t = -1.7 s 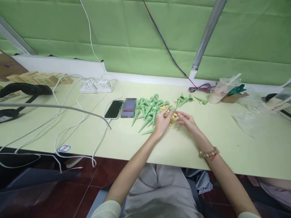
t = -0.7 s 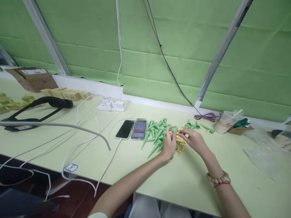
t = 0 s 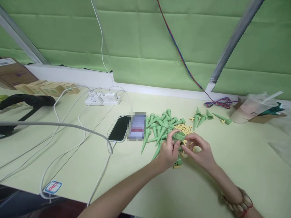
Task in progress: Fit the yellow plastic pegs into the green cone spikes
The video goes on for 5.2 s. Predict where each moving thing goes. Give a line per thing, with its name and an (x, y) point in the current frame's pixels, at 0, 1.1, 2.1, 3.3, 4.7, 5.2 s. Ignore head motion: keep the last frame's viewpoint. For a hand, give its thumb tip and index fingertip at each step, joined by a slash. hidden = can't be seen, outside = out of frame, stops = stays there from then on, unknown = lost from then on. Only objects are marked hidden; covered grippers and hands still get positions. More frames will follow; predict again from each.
yellow plastic peg: (184, 142) (186, 144) (185, 144) (184, 146) (186, 148) (188, 145)
left hand: (178, 141)/(179, 131) (178, 140)/(179, 130) (181, 138)/(179, 131) (180, 139)/(178, 143) stops
right hand: (182, 145)/(184, 142) (184, 146)/(187, 146) (184, 144)/(186, 140) (184, 144)/(181, 146) (183, 147)/(186, 150) (184, 144)/(188, 147)

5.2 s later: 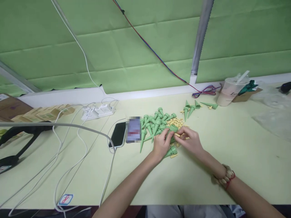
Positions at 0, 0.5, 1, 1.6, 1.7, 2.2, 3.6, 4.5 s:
right hand: (174, 135)/(178, 137) (174, 134)/(172, 141) (176, 136)/(175, 144) (175, 135)/(174, 138) (175, 135)/(174, 138) (176, 133)/(174, 138) (174, 137)/(171, 137) (175, 134)/(174, 132)

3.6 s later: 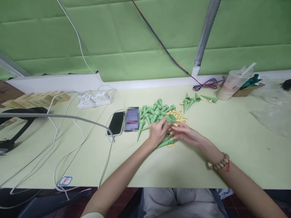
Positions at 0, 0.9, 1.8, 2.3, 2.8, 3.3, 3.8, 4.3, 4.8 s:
green cone spike: (170, 121) (168, 118) (169, 118) (169, 117) (169, 116) (170, 117) (161, 114) (157, 109) (158, 111)
yellow plastic peg: (175, 125) (173, 122) (173, 123) (173, 122) (173, 121) (173, 121) (174, 126) (180, 117) hidden
left hand: (170, 122)/(167, 128) (169, 118)/(167, 129) (169, 118)/(168, 127) (169, 116)/(168, 126) (170, 117)/(170, 123) (170, 117)/(171, 123) (162, 112)/(164, 119) (160, 111)/(161, 116) (163, 115)/(161, 114)
right hand: (172, 128)/(168, 127) (173, 125)/(172, 123) (171, 126)/(173, 123) (175, 125)/(173, 126) (173, 121)/(169, 124) (173, 122)/(173, 122) (173, 126)/(177, 128) (179, 117)/(178, 115) (190, 110)/(189, 108)

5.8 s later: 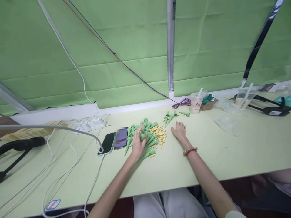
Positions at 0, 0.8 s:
left hand: (145, 137)/(143, 127) (146, 153)/(150, 145)

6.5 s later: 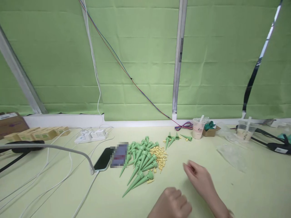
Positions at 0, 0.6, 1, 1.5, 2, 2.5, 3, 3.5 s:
green cone spike: (187, 137) (187, 137) (188, 140) (167, 150) (163, 149) (168, 151) (170, 153) (163, 150)
yellow plastic peg: (187, 140) (187, 140) (187, 140) (169, 148) (168, 152) (171, 156) (173, 159) (168, 153)
left hand: (194, 211)/(184, 207) (180, 179)/(176, 182) (176, 170)/(176, 171) (169, 154)/(169, 154) (164, 149)/(165, 148) (169, 155)/(170, 154) (172, 153)/(172, 161) (166, 151)/(167, 155)
right hand: (183, 163)/(185, 171) (185, 140)/(189, 135) (187, 140)/(188, 140) (170, 147)/(169, 150) (170, 150)/(172, 157) (173, 154)/(177, 167) (174, 156)/(180, 166) (169, 153)/(170, 153)

